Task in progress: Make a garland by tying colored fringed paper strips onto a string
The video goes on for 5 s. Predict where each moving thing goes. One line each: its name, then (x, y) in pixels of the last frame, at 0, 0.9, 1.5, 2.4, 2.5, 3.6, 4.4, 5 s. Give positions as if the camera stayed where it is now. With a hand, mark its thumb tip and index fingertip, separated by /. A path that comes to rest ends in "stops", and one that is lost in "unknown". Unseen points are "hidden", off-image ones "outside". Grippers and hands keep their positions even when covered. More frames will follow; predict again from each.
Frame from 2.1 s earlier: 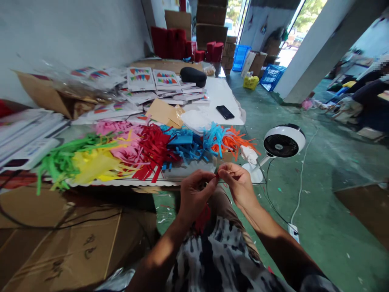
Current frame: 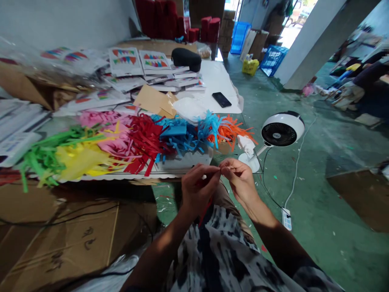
red fringed paper tassel: (206, 208) (210, 199) (210, 197) (203, 113) (203, 120) (197, 123) stops
red fringed paper sheet: hidden hidden hidden hidden hidden (147, 140) (140, 142) (139, 143)
left hand: (221, 173)/(221, 174) (223, 170)/(222, 170) (220, 171)/(222, 170) (202, 156)/(202, 152) (200, 157)/(201, 155) (133, 135)/(137, 129) (114, 120)/(114, 111) (127, 126)/(125, 129)
right hand: (222, 168)/(221, 169) (222, 169)/(224, 167) (223, 166)/(224, 170) (200, 131)/(192, 122) (196, 138)/(189, 133) (150, 126)/(156, 130) (144, 129)/(145, 132) (146, 126)/(147, 129)

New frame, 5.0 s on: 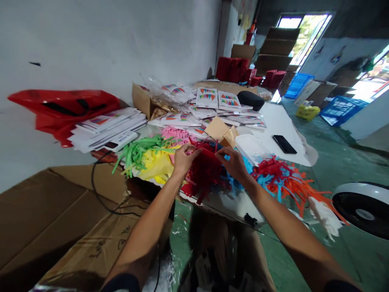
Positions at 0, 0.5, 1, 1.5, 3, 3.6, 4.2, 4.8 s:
left hand: (203, 150)/(198, 150) (206, 154)/(201, 155) (205, 153)/(199, 156) (207, 157)/(199, 159) unknown
right hand: (217, 154)/(216, 156) (214, 158)/(213, 157) (214, 157)/(214, 159) (214, 159)/(213, 160) (216, 167)/(214, 169) (215, 167)/(214, 169) (214, 168)/(213, 165) (213, 160)/(213, 162)

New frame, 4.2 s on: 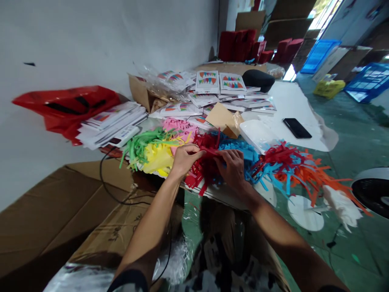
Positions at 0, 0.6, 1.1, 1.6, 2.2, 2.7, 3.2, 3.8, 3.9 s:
red fringed paper sheet: (207, 158) (205, 159) (208, 155) (206, 155) (215, 145) (274, 201) outside outside outside
left hand: (206, 152)/(202, 157) (203, 146)/(200, 154) (198, 142)/(197, 152) (200, 141)/(194, 148) (200, 136)/(198, 134) (198, 143)/(202, 144) outside outside outside/(289, 267)
right hand: (215, 158)/(214, 156) (214, 151)/(213, 153) (219, 146)/(219, 147) (211, 137)/(210, 140) (238, 126)/(234, 126) unknown

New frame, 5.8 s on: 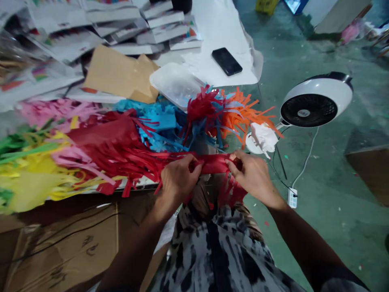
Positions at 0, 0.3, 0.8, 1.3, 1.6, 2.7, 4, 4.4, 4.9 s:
red fringed paper sheet: (213, 164) (212, 164) (208, 164) (214, 165) (217, 163) (214, 164) (219, 167) (219, 167) (225, 166)
left hand: (199, 162)/(195, 165) (200, 164)/(195, 167) (189, 161)/(186, 162) (220, 180)/(224, 168) (219, 183)/(225, 172) (199, 182)/(204, 175) (203, 167)/(202, 168) (203, 166)/(201, 167) (214, 179)/(227, 171)
right hand: (230, 162)/(230, 162) (228, 161)/(231, 161) (228, 160)/(231, 161) (229, 158)/(229, 157) (257, 155)/(249, 148) (232, 182)/(224, 170) (237, 167)/(239, 169) (235, 167)/(239, 169) (239, 166)/(240, 165)

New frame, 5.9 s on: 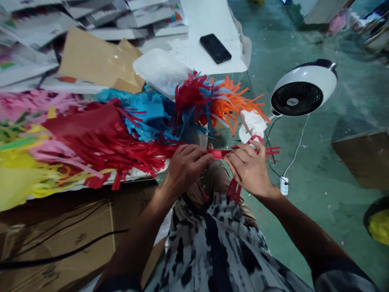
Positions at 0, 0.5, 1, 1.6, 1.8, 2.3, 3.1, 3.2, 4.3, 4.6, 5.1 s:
red fringed paper sheet: (217, 153) (212, 152) (213, 152) (212, 162) (213, 163) (211, 167) (210, 167) (208, 167) (218, 178) (217, 205) (220, 244)
left hand: (208, 161)/(214, 158) (201, 151)/(197, 153) (202, 150)/(203, 146) (203, 170)/(207, 166) (203, 172)/(210, 165) (202, 169)/(202, 172) (196, 163)/(190, 167) (192, 163)/(186, 167) (214, 181)/(217, 178) (226, 198)/(223, 204) (241, 225)/(234, 223)
right hand: (229, 158)/(225, 159) (228, 153)/(229, 156) (226, 152)/(224, 152) (222, 170)/(218, 164) (223, 172)/(217, 165) (224, 169)/(222, 169) (226, 166)/(227, 165) (227, 166)/(228, 165) (224, 180)/(217, 178) (236, 192)/(225, 189) (234, 208)/(234, 210)

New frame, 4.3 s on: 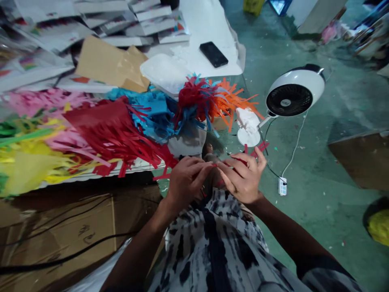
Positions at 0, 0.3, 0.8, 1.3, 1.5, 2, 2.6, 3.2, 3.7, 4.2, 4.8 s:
red fringed paper sheet: (215, 165) (214, 187) (216, 219) (216, 234) (208, 222) (210, 181) (127, 140) hidden (5, 16) (33, 34) hidden
left hand: (211, 167)/(214, 166) (221, 179)/(219, 187) (234, 200)/(228, 201) (230, 211)/(221, 204) (218, 217)/(209, 206) (212, 170)/(211, 177) (128, 126)/(129, 143) unknown
right hand: (221, 168)/(214, 166) (230, 177)/(221, 174) (228, 188)/(228, 190) (220, 213)/(215, 206) (224, 218)/(219, 209) (212, 165)/(210, 167) (175, 79)/(177, 90) (164, 74)/(167, 82) (119, 22)/(140, 54) outside/(87, 32) unknown

